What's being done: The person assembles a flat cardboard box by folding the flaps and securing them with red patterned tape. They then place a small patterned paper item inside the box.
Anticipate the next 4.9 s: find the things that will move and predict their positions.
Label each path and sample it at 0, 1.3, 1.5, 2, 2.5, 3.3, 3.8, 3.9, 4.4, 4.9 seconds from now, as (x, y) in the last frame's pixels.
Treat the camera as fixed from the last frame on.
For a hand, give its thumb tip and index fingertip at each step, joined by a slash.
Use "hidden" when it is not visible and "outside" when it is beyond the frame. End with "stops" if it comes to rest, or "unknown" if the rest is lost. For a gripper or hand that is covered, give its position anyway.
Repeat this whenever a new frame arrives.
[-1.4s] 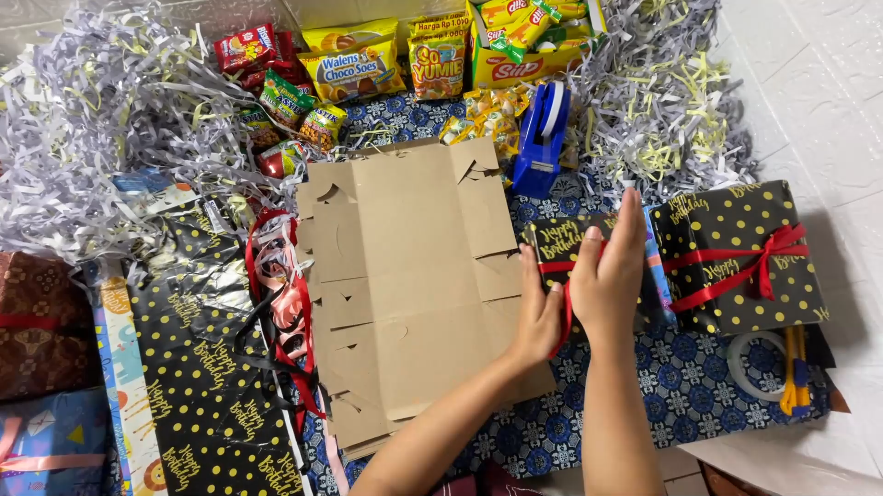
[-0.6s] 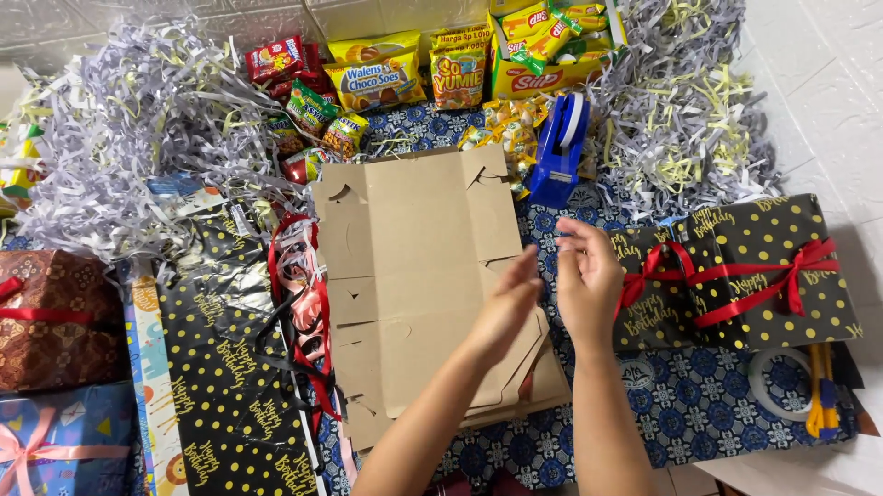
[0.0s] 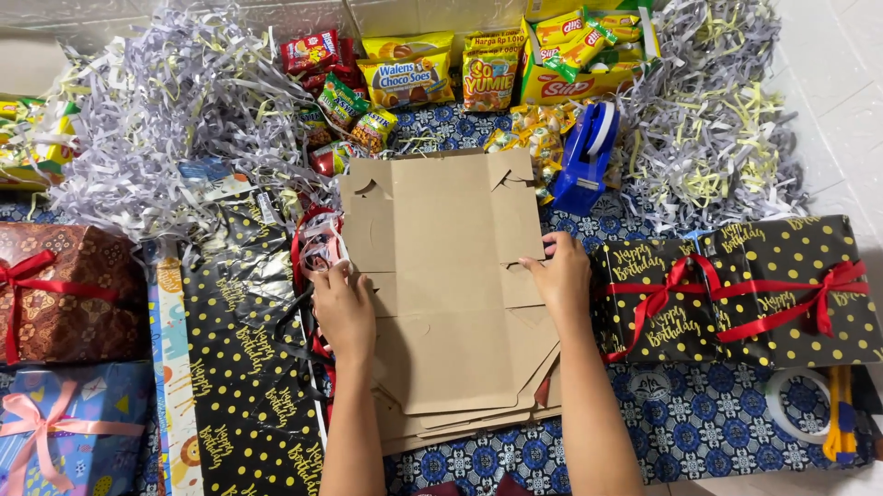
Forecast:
flat brown cardboard box with red printed outside: (446, 280) (469, 267) (468, 260) (467, 277) (473, 269) (469, 277) (466, 279) (466, 278) (468, 251) (440, 188)
left hand: (362, 280)/(345, 266) (355, 275)/(348, 252) (357, 277)/(361, 252) (362, 273)/(360, 253) (370, 275)/(359, 252) (368, 273)/(358, 251) (366, 274)/(359, 251) (367, 274)/(359, 251) (358, 282)/(351, 268) (319, 249)/(311, 236)
right hand: (524, 262)/(548, 244) (545, 244)/(526, 249) (539, 252)/(519, 267) (531, 251)/(559, 222) (561, 230)/(564, 222) (539, 260)/(556, 248) (530, 249)/(543, 242) (544, 246)/(550, 249) (576, 225)/(585, 221) (527, 153)/(535, 145)

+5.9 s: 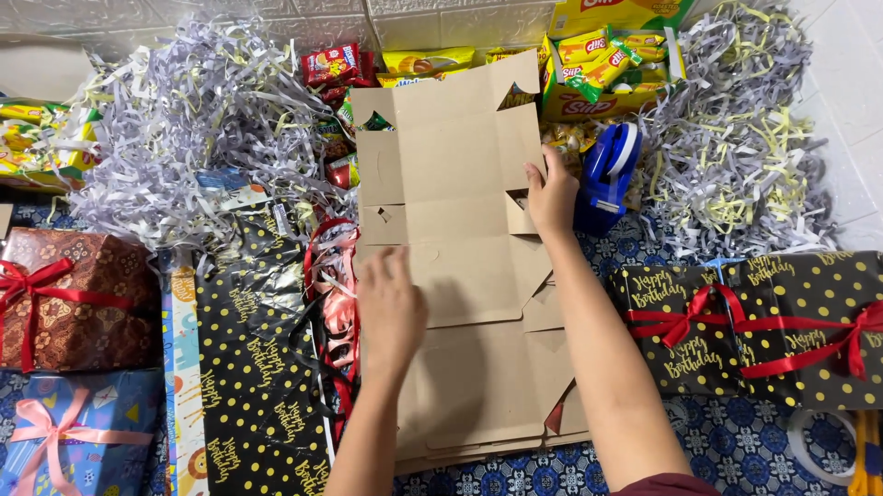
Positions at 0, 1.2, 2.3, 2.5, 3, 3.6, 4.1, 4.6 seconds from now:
flat brown cardboard box with red printed outside: (455, 200) (452, 203) (451, 204) (450, 203) (451, 203) (455, 198) (498, 247) (458, 174)
left hand: (407, 294)/(404, 250) (461, 297)/(471, 261) (461, 289)/(477, 270) (490, 295)/(490, 267) (482, 295)/(490, 263) (482, 290)/(485, 266) (497, 278)/(480, 190) (491, 141)/(423, 94)
right hand: (526, 160)/(539, 144) (506, 283)/(500, 261) (507, 296)/(488, 274) (515, 282)/(505, 264) (492, 286)/(508, 254) (547, 273)/(542, 270) (583, 175)/(549, 165) (669, 172)/(734, 153)

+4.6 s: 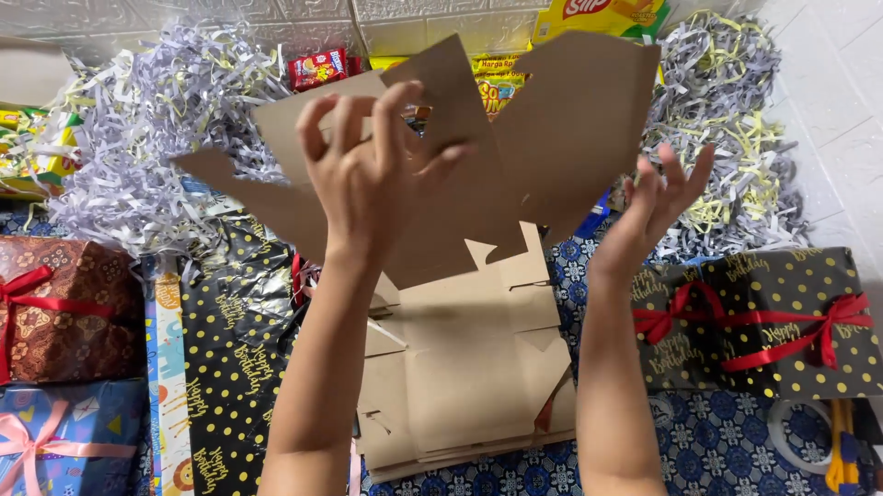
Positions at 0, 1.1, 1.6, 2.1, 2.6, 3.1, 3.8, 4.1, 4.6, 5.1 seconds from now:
flat brown cardboard box with red printed outside: (448, 172) (437, 213) stops
left hand: (480, 140)/(414, 94) (499, 304)/(475, 264) (505, 310)/(472, 263) (484, 294)/(471, 273) (476, 292)/(476, 287) (489, 299)/(485, 292) (491, 304)/(492, 297) (492, 305)/(493, 293) (489, 305)/(492, 293) (489, 301)/(497, 280)
right hand: (650, 170)/(710, 151) (519, 279)/(551, 229) (514, 290)/(531, 258) (500, 300)/(490, 272) (496, 288)/(504, 271) (500, 291)/(503, 281) (502, 289)/(498, 280) (505, 293)/(506, 292) (505, 304)/(505, 311) (513, 295)/(507, 296)

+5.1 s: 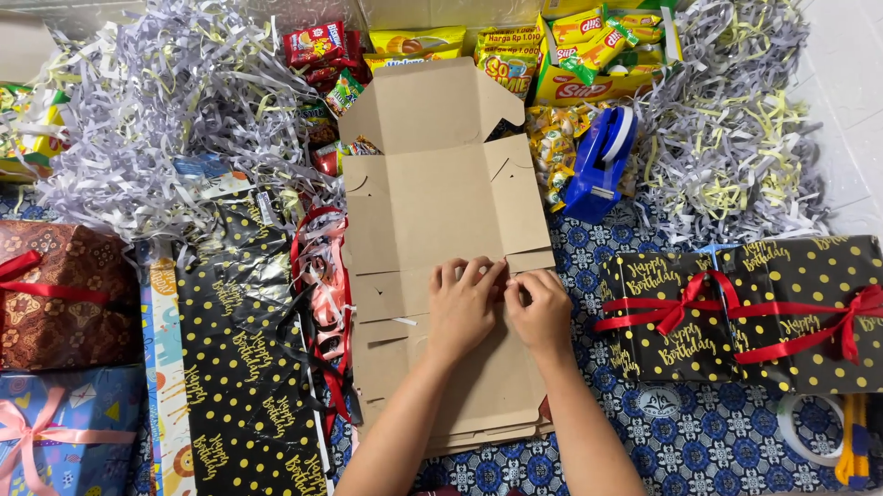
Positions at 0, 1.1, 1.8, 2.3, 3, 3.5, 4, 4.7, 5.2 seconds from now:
left hand: (492, 291)/(500, 269) (375, 308)/(345, 295) (411, 298)/(420, 288) (421, 306)/(426, 285) (443, 306)/(451, 278) (456, 304)/(462, 291) (453, 312)/(460, 296) (429, 298)/(445, 277) (419, 249)/(411, 251)
right hand: (516, 285)/(510, 286) (511, 280)/(505, 270) (511, 279)/(505, 272) (511, 278)/(506, 272) (495, 286)/(483, 282) (477, 312)/(482, 288) (474, 308)/(478, 289) (481, 295)/(484, 279) (496, 242)/(509, 229)

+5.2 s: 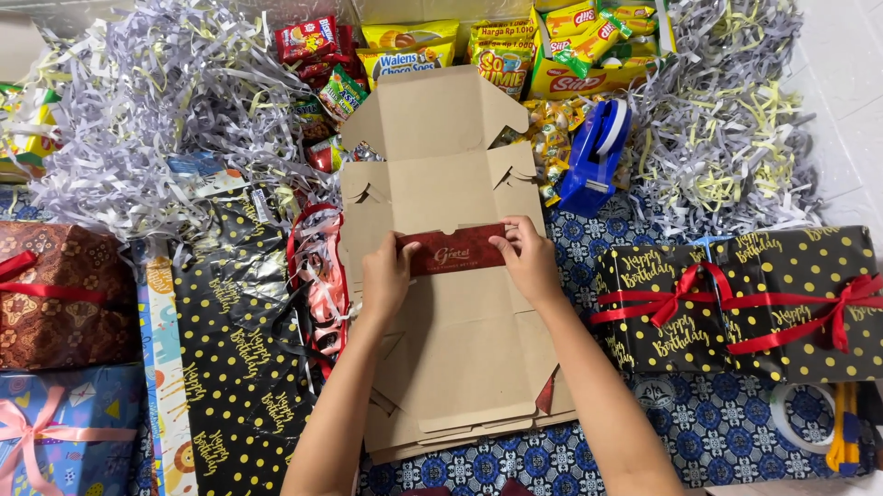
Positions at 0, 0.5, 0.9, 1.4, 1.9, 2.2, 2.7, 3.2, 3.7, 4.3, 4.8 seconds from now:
left hand: (414, 244)/(406, 247) (420, 242)/(391, 229) (418, 243)/(392, 235) (452, 262)/(440, 251) (456, 269)/(440, 248) (466, 279)/(454, 256) (459, 275)/(458, 270) (456, 278)/(452, 267) (459, 281)/(441, 262) (456, 280)/(451, 268) (459, 287)/(457, 261)
right hand: (490, 236)/(504, 223) (486, 239)/(499, 221) (486, 240)/(492, 234) (485, 239)/(493, 236) (478, 268)/(472, 264) (479, 266)/(471, 260) (473, 266)/(469, 273) (491, 268)/(476, 267) (472, 272)/(462, 266) (471, 274)/(461, 267) (491, 275)/(480, 258)

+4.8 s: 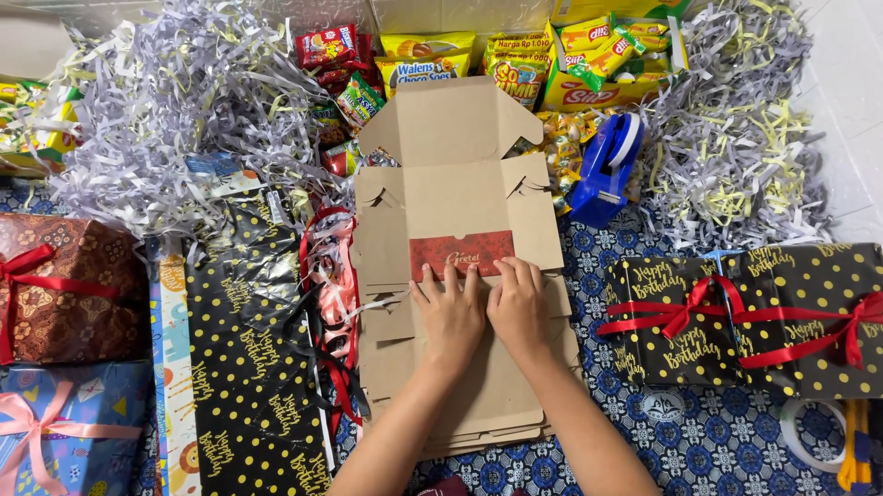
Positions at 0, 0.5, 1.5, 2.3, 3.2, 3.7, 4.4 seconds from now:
left hand: (472, 294)/(471, 269) (474, 293)/(473, 267) (484, 286)/(467, 259) (465, 272)/(435, 252) (465, 283)/(469, 277) (474, 289)/(475, 274) (475, 284)/(479, 278)
right hand: (504, 284)/(494, 266) (503, 283)/(490, 265) (498, 277)/(489, 248) (495, 273)/(494, 248) (482, 272)/(479, 268) (493, 274)/(491, 272) (510, 270)/(499, 244)

